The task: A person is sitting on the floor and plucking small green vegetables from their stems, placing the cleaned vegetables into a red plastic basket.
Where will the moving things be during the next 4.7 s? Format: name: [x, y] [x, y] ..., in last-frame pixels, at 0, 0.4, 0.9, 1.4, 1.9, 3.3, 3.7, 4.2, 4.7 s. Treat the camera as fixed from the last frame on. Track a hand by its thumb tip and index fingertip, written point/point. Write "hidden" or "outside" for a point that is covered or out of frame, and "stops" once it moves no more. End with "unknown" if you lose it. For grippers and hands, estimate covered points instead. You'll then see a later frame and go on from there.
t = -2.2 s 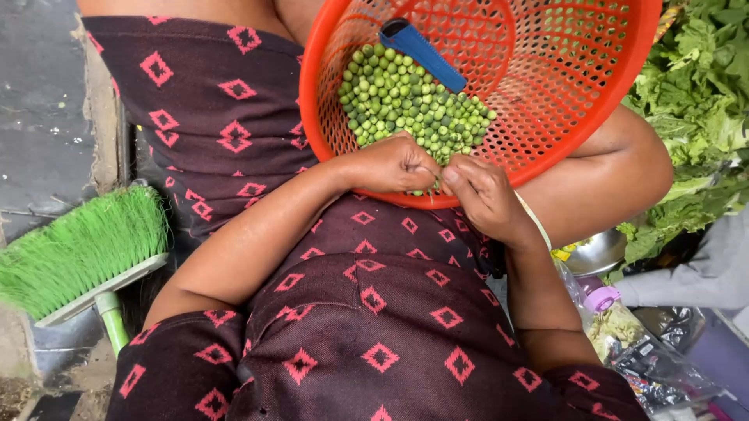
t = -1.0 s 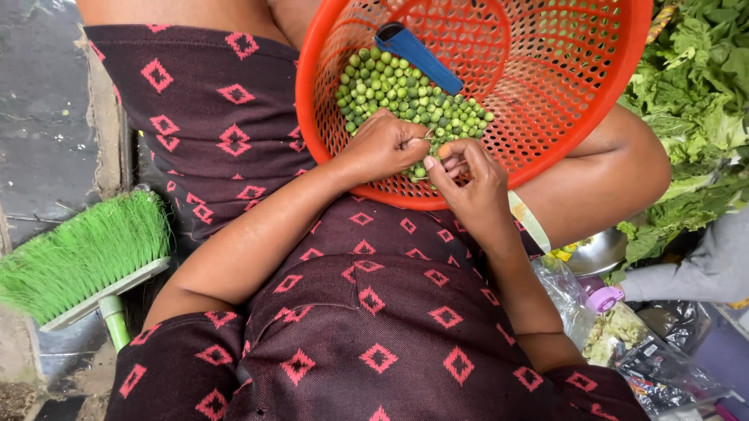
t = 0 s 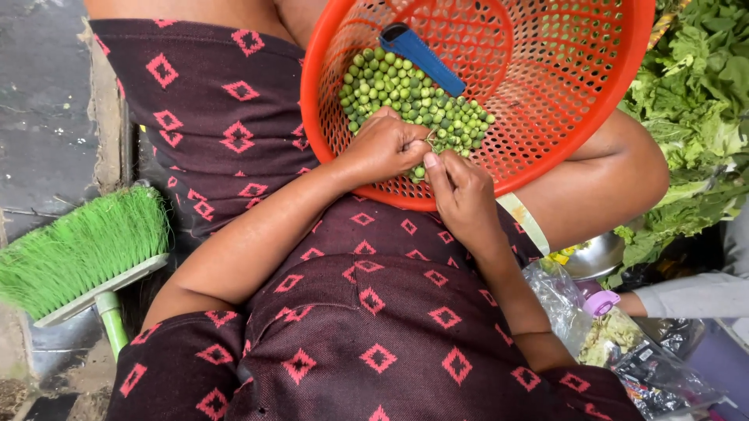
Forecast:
left hand: [421, 138]/[408, 162] [427, 143]/[403, 155] [427, 144]/[406, 155] [422, 138]/[407, 150] [431, 152]/[416, 162] [433, 165]/[438, 174] [446, 156]/[422, 164] [438, 144]/[424, 159] [433, 159]/[430, 170]
right hand: [431, 159]/[435, 185] [420, 196]/[416, 217] [421, 160]/[418, 190] [457, 156]/[461, 130] [442, 159]/[439, 150] outside outside outside outside/[616, 27]

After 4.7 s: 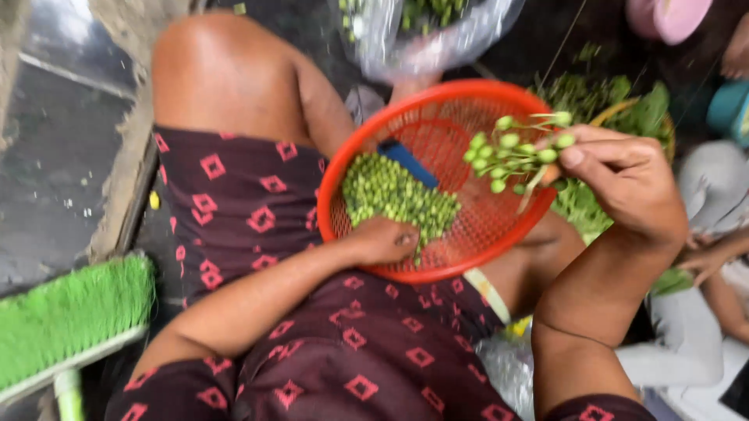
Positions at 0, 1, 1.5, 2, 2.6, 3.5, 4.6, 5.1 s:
bunch of light green pea eggplants: [517, 152] [421, 236] [414, 236] [413, 232] [415, 237] [409, 237] [413, 228] [412, 229]
left hand: [412, 241]/[409, 250] [409, 241]/[417, 253] [410, 238]/[396, 256] [407, 235]/[389, 250] [403, 235]/[387, 249] [403, 242]/[389, 250] [406, 226]/[410, 220] [401, 224]/[407, 234]
right hand: [561, 154]/[544, 172] [435, 237]/[431, 223] [426, 251]/[426, 245] [410, 231]/[421, 238] [440, 228]/[435, 222] [441, 187]/[446, 171] [414, 243]/[419, 229] [411, 247]/[415, 248]

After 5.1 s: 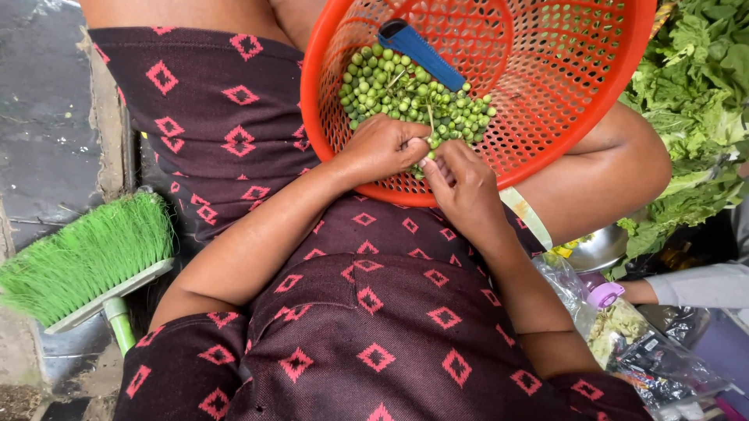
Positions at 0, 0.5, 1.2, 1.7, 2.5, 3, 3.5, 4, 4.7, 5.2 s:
bunch of light green pea eggplants: [431, 140] [436, 141] [435, 142] [434, 153] [423, 124] [437, 133] [415, 144] [426, 134] stops
left hand: [418, 136]/[426, 148] [424, 142]/[429, 153] [423, 145]/[430, 150] [424, 153]/[421, 171] [417, 124]/[427, 143] [411, 123]/[428, 123] [418, 125]/[415, 147] [421, 125]/[411, 148] [408, 116]/[418, 128] [406, 120]/[422, 111]
right hand: [429, 162]/[434, 164] [425, 192]/[421, 197] [407, 205]/[402, 209] [434, 168]/[439, 151] [474, 132]/[471, 100] [454, 145]/[460, 135] [432, 155]/[430, 149] [434, 152]/[425, 151] [422, 150]/[437, 145] [411, 159]/[411, 167]

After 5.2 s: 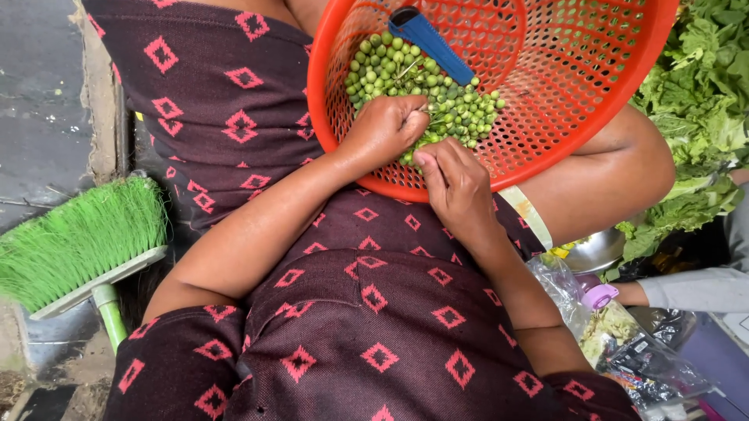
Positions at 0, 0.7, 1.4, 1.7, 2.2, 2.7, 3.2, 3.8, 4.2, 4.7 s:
left hand: [412, 112]/[429, 104] [416, 111]/[423, 111] [416, 112]/[411, 129] [416, 111]/[417, 128] [413, 110]/[427, 104] [416, 114]/[431, 105] [414, 111]/[430, 101] [417, 117]/[429, 107] [419, 119]/[432, 106] [417, 121]/[432, 115]
right hand: [418, 152]/[417, 161] [431, 147]/[428, 157] [457, 133]/[431, 151] [452, 134]/[433, 147] [450, 160]/[429, 176] [424, 147]/[425, 161] [470, 153]/[440, 162] [442, 166]/[429, 169] [450, 134]/[442, 157] [450, 175]/[437, 176]

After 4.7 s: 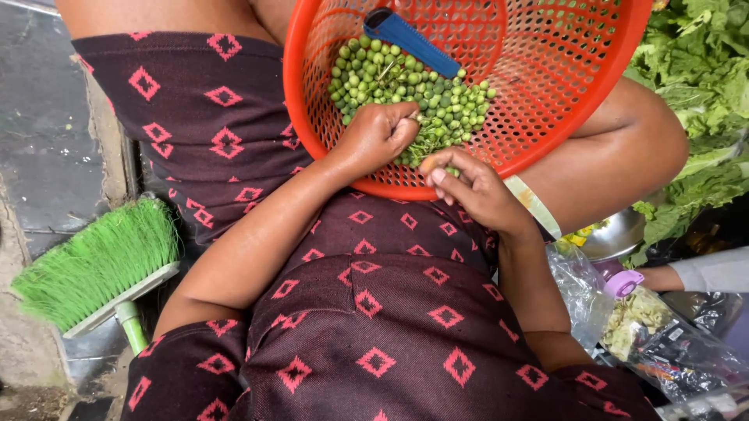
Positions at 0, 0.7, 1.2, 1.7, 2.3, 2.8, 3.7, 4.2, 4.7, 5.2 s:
bunch of light green pea eggplants: [428, 126] [429, 130] [428, 129] [428, 130] [427, 131] [427, 127] [427, 132] [429, 134] [428, 131] [427, 159]
left hand: [403, 121]/[419, 113] [403, 120]/[419, 110] [402, 121]/[419, 110] [400, 118]/[419, 107] [401, 122]/[418, 112] [399, 120]/[418, 110] [402, 122]/[419, 113] [409, 128]/[424, 124] [408, 127]/[423, 121] [418, 161]/[410, 172]
right hand: [436, 171]/[424, 173] [441, 181]/[430, 199] [437, 136]/[442, 147] [448, 159]/[442, 145] [429, 147]/[427, 148] [467, 133]/[472, 105] [436, 152]/[438, 128] [429, 173]/[429, 167] [473, 135]/[474, 108] [419, 178]/[425, 155]

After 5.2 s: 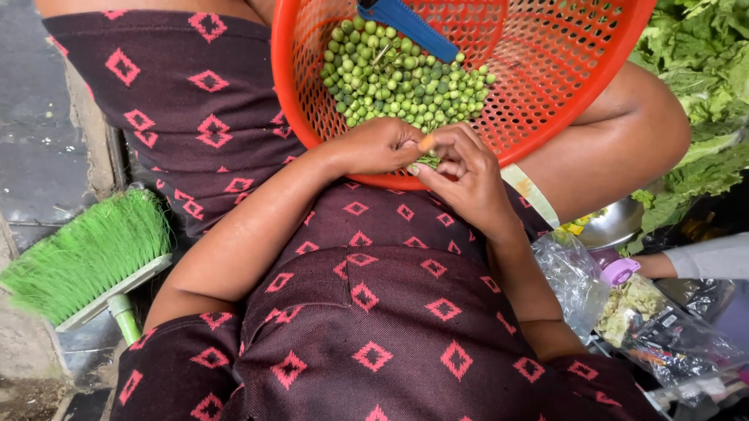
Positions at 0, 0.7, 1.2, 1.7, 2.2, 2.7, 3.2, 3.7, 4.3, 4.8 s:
cluster of darker green pea eggplants: hidden hidden [434, 138] [430, 125] [439, 117] [441, 103] [436, 95] stops
left hand: [415, 150]/[407, 161] [402, 104]/[421, 105] [411, 128]/[427, 118] [414, 108]/[428, 105] [415, 112]/[427, 90] [415, 110]/[427, 102] [416, 113]/[424, 110] [416, 114]/[416, 118] [420, 118]/[416, 121] [418, 113]/[418, 113]
right hand: [417, 168]/[423, 144] [482, 125]/[476, 105] [451, 143]/[445, 131] [455, 109]/[445, 103] [462, 137]/[459, 107] [463, 113]/[457, 107] [462, 136]/[444, 148] [451, 106]/[455, 135] [452, 133]/[444, 162] [461, 101]/[465, 117]

